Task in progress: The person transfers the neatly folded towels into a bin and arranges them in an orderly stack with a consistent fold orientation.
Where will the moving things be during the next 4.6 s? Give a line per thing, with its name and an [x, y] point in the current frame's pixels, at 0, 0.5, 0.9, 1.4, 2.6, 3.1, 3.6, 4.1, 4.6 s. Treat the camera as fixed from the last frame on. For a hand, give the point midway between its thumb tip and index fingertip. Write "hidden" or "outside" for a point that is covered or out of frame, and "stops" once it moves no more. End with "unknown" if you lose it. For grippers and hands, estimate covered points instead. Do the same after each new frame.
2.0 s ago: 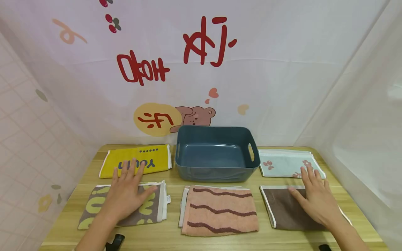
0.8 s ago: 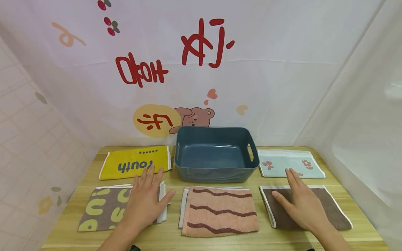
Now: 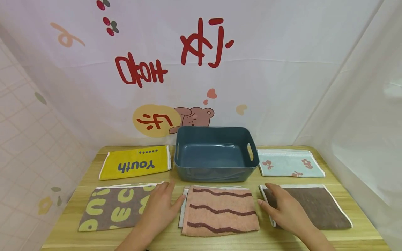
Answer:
left hand: [179, 189] [183, 196] [188, 204] [190, 211] [192, 204] [192, 209] [192, 206] [191, 204] [189, 202]
right hand: [263, 193] [254, 198] [248, 205] [248, 210] [243, 202] [243, 200] [245, 200] [248, 200] [251, 198]

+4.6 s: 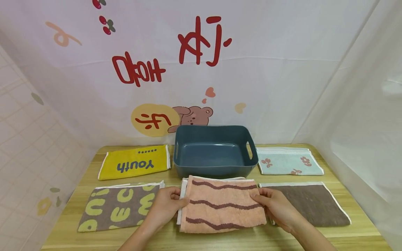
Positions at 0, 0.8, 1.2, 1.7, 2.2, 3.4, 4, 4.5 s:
pink towel with wavy stripes: [222, 204] [223, 192] [226, 176] [225, 158] [221, 144] [217, 148] [215, 150] [213, 151]
left hand: [189, 201] [188, 188] [189, 173] [189, 154] [188, 140] [190, 141] [192, 149] [191, 148]
right hand: [250, 196] [254, 183] [258, 165] [255, 148] [250, 134] [239, 138] [235, 142] [235, 146]

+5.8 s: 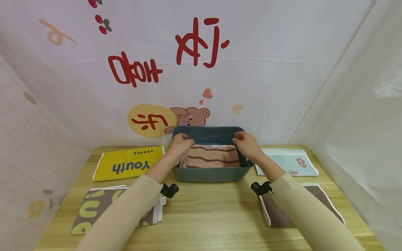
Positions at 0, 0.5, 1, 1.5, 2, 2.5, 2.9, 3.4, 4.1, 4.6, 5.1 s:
left hand: [191, 139] [199, 138] [209, 141] [217, 150] [230, 166] [244, 182] [252, 184] [258, 188] [266, 199] [268, 200] [273, 200]
right hand: [235, 136] [238, 133] [245, 139] [259, 150] [272, 160] [294, 168] [311, 172] [321, 180] [323, 192] [321, 199] [323, 200]

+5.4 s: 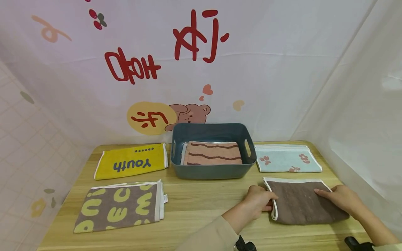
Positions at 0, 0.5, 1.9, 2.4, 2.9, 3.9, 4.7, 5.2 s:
brown towel with white trim: [304, 202] [304, 202] [305, 197] [311, 195] [307, 186] [280, 163] [258, 147] [247, 141]
left hand: [280, 197] [280, 198] [276, 190] [276, 189] [272, 180] [243, 155] [221, 141] [210, 136]

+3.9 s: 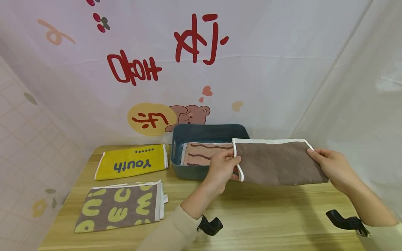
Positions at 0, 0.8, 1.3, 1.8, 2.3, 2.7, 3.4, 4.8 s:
brown towel with white trim: [278, 162] [256, 147] [246, 142] [234, 137] [225, 139] [218, 141] [214, 145] [212, 151]
left hand: [242, 155] [221, 141] [209, 137] [199, 135] [191, 135] [187, 137] [186, 140] [188, 149]
right hand: [309, 152] [289, 136] [277, 130] [265, 128] [256, 129] [248, 131] [242, 137] [237, 144]

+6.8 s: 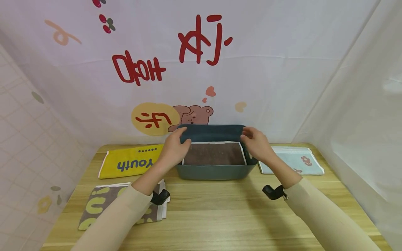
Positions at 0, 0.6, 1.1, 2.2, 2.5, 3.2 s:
left hand: [189, 133] [178, 134] [161, 142] [127, 157] [125, 164] [104, 174]
right hand: [244, 132] [241, 133] [231, 139] [202, 155] [194, 161] [173, 178]

